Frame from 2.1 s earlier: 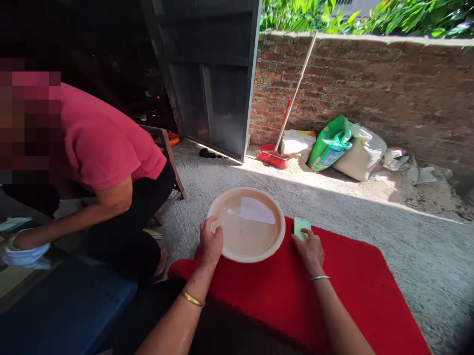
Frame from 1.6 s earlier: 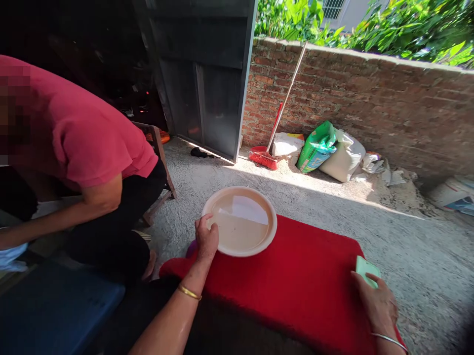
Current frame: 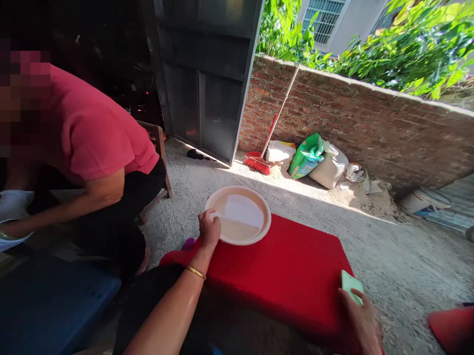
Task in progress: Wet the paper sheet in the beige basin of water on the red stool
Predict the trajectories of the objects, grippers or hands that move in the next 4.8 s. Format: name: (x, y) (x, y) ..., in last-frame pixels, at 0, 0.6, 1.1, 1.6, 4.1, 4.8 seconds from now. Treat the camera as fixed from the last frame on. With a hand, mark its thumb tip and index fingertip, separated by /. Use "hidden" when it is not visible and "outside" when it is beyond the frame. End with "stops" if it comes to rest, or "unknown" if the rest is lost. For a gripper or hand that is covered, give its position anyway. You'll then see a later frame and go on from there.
light green scrub brush: (353, 289) (313, 275) (269, 293) (343, 291) (346, 280) (242, 267)
right hand: (338, 281)/(344, 287) (308, 284)/(310, 280) (268, 306)/(270, 295) (323, 285)/(326, 286) (337, 271)/(339, 279) (249, 270)/(246, 265)

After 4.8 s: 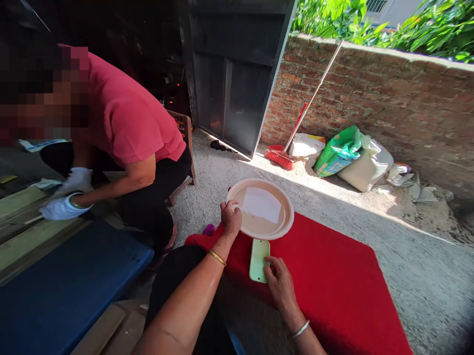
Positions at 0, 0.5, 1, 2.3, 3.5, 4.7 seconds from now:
light green scrub brush: (260, 260) (259, 257) outside (404, 349) (396, 350) (364, 317)
right hand: (267, 264)/(264, 260) (254, 269)/(256, 254) outside (381, 338)/(392, 337) (375, 337)/(386, 338) (348, 316)/(357, 309)

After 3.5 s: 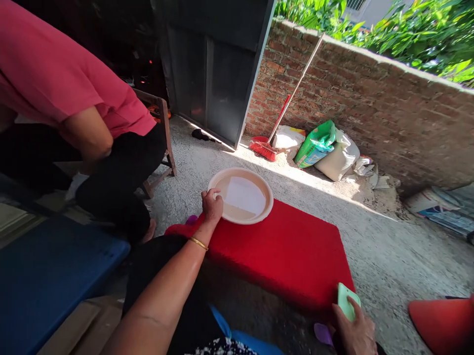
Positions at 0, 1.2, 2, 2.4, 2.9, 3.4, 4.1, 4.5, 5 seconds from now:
light green scrub brush: (349, 303) (328, 282) (346, 287) (246, 259) (246, 244) (348, 280) (344, 270) (253, 244) (337, 259)
right hand: (334, 296)/(343, 295) (315, 283)/(322, 277) (329, 281)/(339, 281) (246, 270)/(243, 252) (241, 256)/(243, 240) (336, 271)/(343, 277) (332, 262)/(339, 266) (250, 252)/(250, 239) (328, 252)/(335, 258)

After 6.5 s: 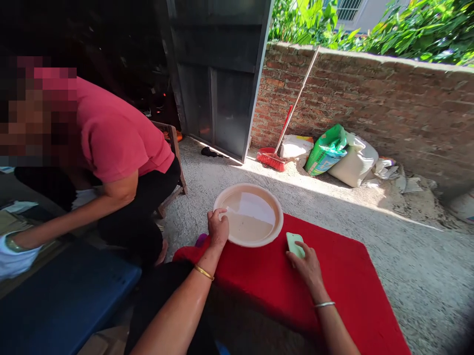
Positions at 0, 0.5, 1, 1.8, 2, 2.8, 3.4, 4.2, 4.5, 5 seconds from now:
light green scrub brush: (296, 247) (301, 238) (371, 265) (349, 246) (343, 242) (345, 237) (360, 254) (362, 273) (375, 290) (292, 259)
right hand: (290, 251)/(295, 245) (293, 241)/(301, 238) (355, 255)/(365, 261) unknown

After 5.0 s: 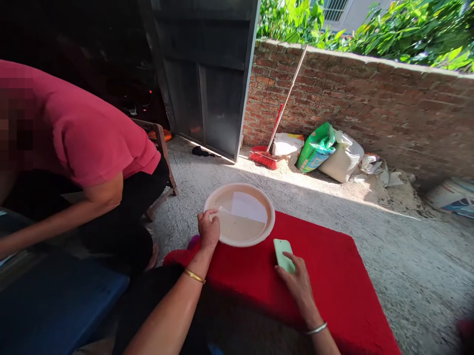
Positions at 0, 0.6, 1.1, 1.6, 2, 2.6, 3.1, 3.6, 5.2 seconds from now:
light green scrub brush: (284, 256) (331, 281) (262, 272) (249, 277) (240, 281) (375, 331) (233, 291) (268, 257) hidden
right hand: (281, 266)/(284, 256) (318, 285)/(324, 282) (262, 286)/(260, 274) unknown

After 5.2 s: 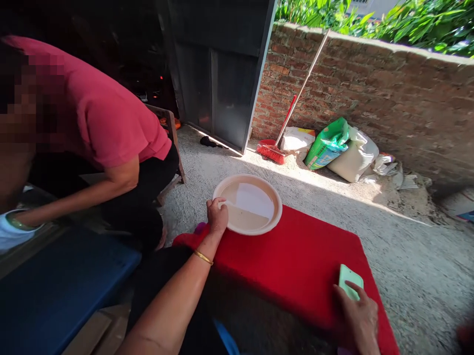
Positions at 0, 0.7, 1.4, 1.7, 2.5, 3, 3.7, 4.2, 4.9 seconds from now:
light green scrub brush: hidden (321, 287) (345, 283) (360, 285) (365, 282) (339, 279) (305, 273) (242, 295) (298, 281)

